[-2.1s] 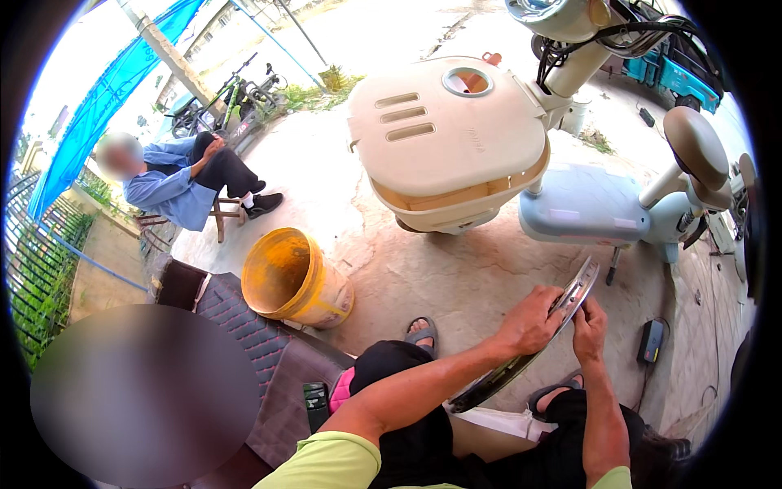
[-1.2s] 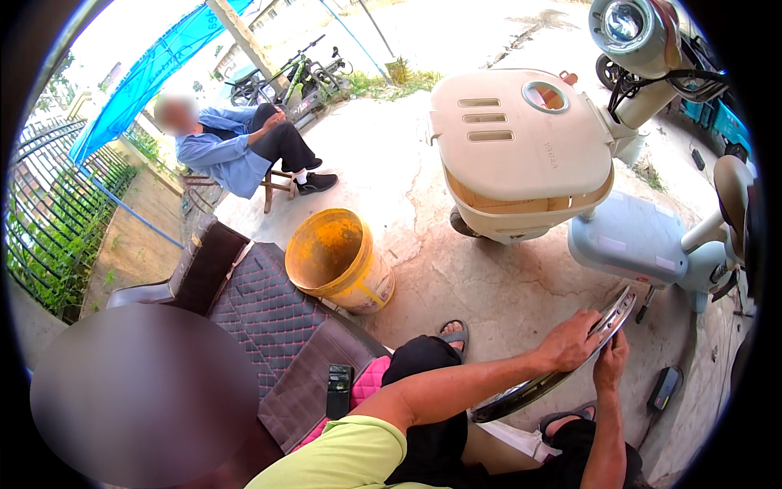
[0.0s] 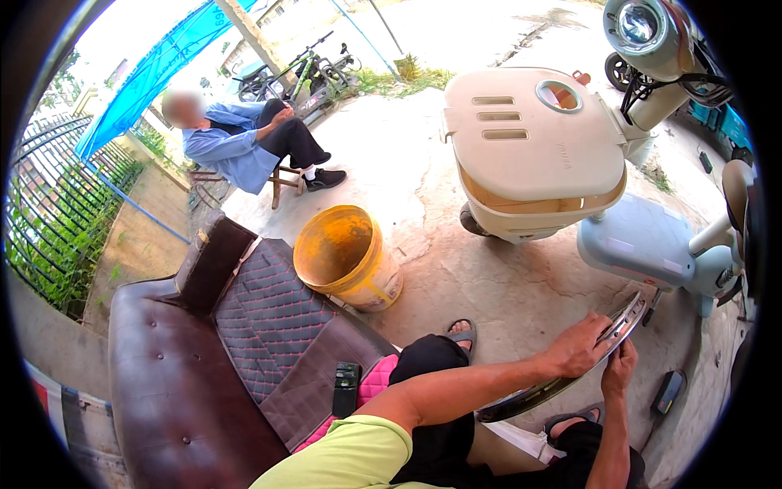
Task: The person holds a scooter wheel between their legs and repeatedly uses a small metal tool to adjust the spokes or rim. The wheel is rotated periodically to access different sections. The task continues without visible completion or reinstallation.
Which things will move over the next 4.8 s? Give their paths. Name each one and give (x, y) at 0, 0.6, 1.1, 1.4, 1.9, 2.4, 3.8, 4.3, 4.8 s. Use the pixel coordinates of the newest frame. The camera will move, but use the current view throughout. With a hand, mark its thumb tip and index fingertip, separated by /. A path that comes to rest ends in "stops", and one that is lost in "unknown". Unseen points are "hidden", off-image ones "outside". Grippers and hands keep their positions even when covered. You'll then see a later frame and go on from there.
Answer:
spoked metal wheel rim: (577, 367) (582, 362) (580, 363) (586, 359) (581, 352) (581, 352) (590, 353) (587, 351) (582, 350)
small metal spoke wrench: hidden hidden hidden hidden (600, 356) (615, 343) (615, 354) (608, 352) (607, 351)
left hand: (606, 342)/(607, 326) (608, 338)/(606, 327) (603, 341)/(606, 319) (604, 338)/(607, 323) (597, 335)/(601, 315) (599, 335)/(602, 320) (599, 342)/(592, 338) (598, 339)/(581, 341) (596, 329)/(596, 316)
right hand: (613, 340)/(609, 334) (616, 344)/(615, 340) (615, 332)/(609, 326) (611, 339)/(608, 330) (594, 342)/(594, 333) (607, 331)/(604, 326) (607, 346)/(608, 339) (601, 338)/(602, 331) (599, 344)/(602, 335)

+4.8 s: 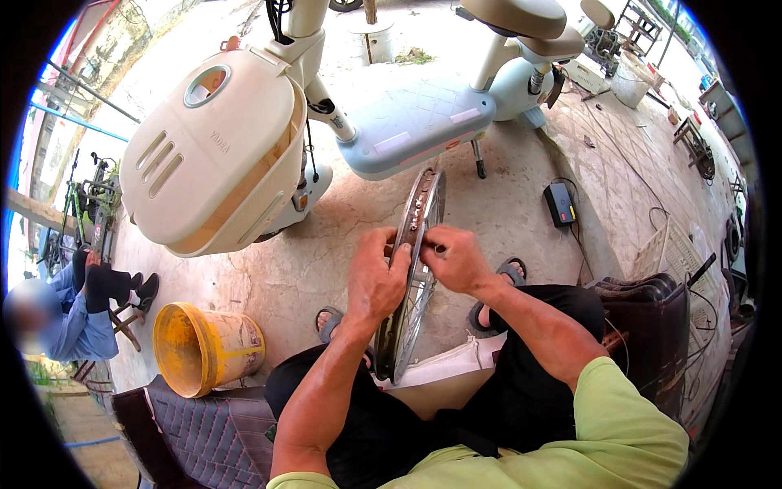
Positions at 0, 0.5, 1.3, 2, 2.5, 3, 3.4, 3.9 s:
small metal spoke wrench: (439, 249) (440, 241) (448, 265) hidden hidden hidden hidden hidden
left hand: (404, 246)/(395, 233) (407, 251)/(402, 243) (421, 251)/(412, 234) (423, 248)/(414, 231) stops
right hand: (424, 251)/(420, 241) (423, 240)/(416, 240) (431, 266)/(425, 259) (436, 241)/(430, 242) (429, 236)/(424, 233) stops

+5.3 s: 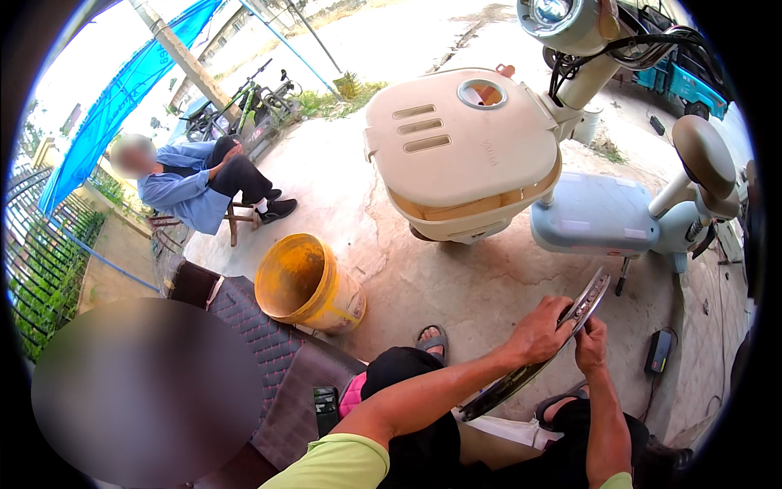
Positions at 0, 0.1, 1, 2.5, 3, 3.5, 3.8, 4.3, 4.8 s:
right hand: (574, 320)/(568, 317) (572, 320)/(568, 316) (577, 316)/(573, 312) (574, 319)/(570, 315) (575, 321)/(574, 316) (584, 310)/(585, 308) (583, 309)/(577, 306) (580, 311)/(573, 311) (573, 335)/(568, 327)

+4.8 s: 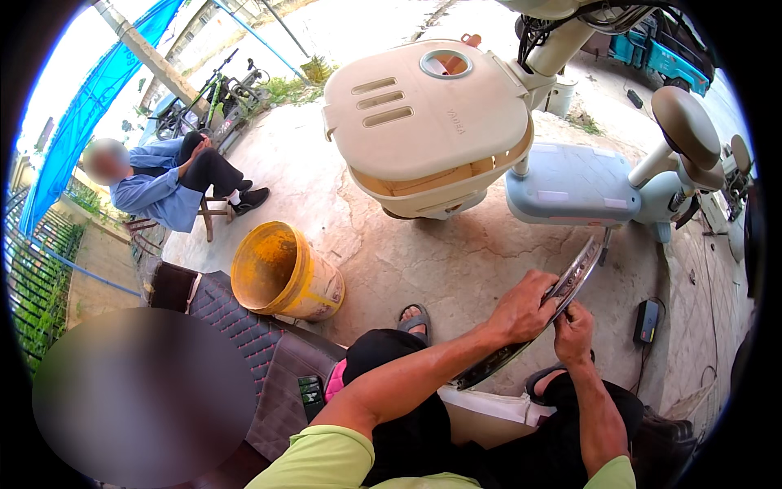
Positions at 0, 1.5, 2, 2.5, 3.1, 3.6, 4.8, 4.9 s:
right hand: (556, 308)/(551, 300) (562, 287)/(559, 284) (552, 302)/(549, 290) (563, 287)/(561, 282) (556, 291)/(554, 285) (543, 301)/(543, 292) stops

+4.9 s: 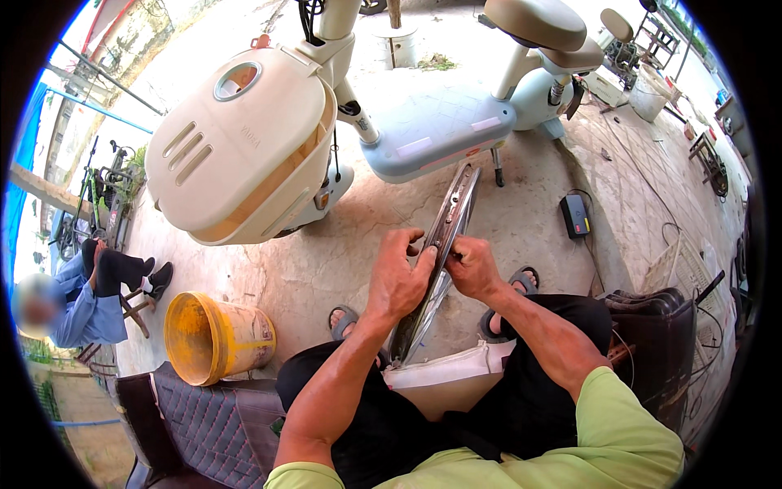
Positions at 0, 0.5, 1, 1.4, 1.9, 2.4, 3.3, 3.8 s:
spoked metal wheel rim: (436, 264) (434, 262) (434, 262) (432, 265) (435, 272) (445, 277) stops
small metal spoke wrench: (455, 256) (450, 260) (459, 238) (452, 249) (464, 238) hidden hidden hidden
left hand: (430, 251)/(421, 235) (429, 254)/(424, 237) (432, 255)/(429, 241) (429, 249)/(422, 234) (435, 252)/(429, 237) (444, 250)/(438, 234) (445, 237)/(437, 223) (442, 239)/(437, 227)
right hand: (440, 253)/(436, 248) (438, 258)/(432, 248) (446, 236)/(438, 235) (442, 247)/(437, 242) (447, 237)/(443, 230) stops

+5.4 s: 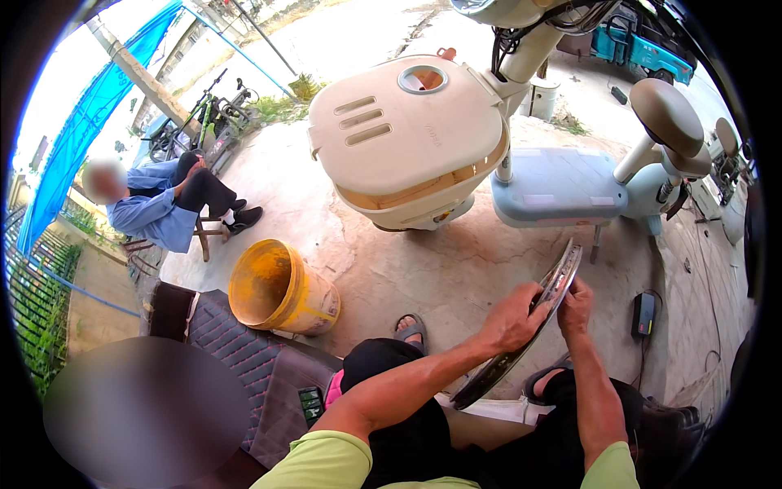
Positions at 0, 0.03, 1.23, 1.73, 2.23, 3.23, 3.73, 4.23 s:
spoked metal wheel rim: (530, 333) (529, 332) (527, 304) (531, 308) (531, 309) (528, 306) stops
small metal spoke wrench: hidden hidden (549, 300) (563, 281) (563, 285) (560, 296) (554, 295) (541, 310)
left hand: (545, 305)/(540, 297) (544, 304)/(539, 295) (528, 294)/(526, 276) (534, 303)/(533, 286) (533, 306)/(532, 289) (529, 296)/(530, 278) stops
right hand: (558, 280)/(555, 277) (557, 280)/(553, 278) (541, 295)/(540, 284) (553, 270)/(545, 271) (554, 271)/(552, 275) (548, 292)/(550, 284) (544, 286)/(543, 282) (530, 302)/(532, 295)

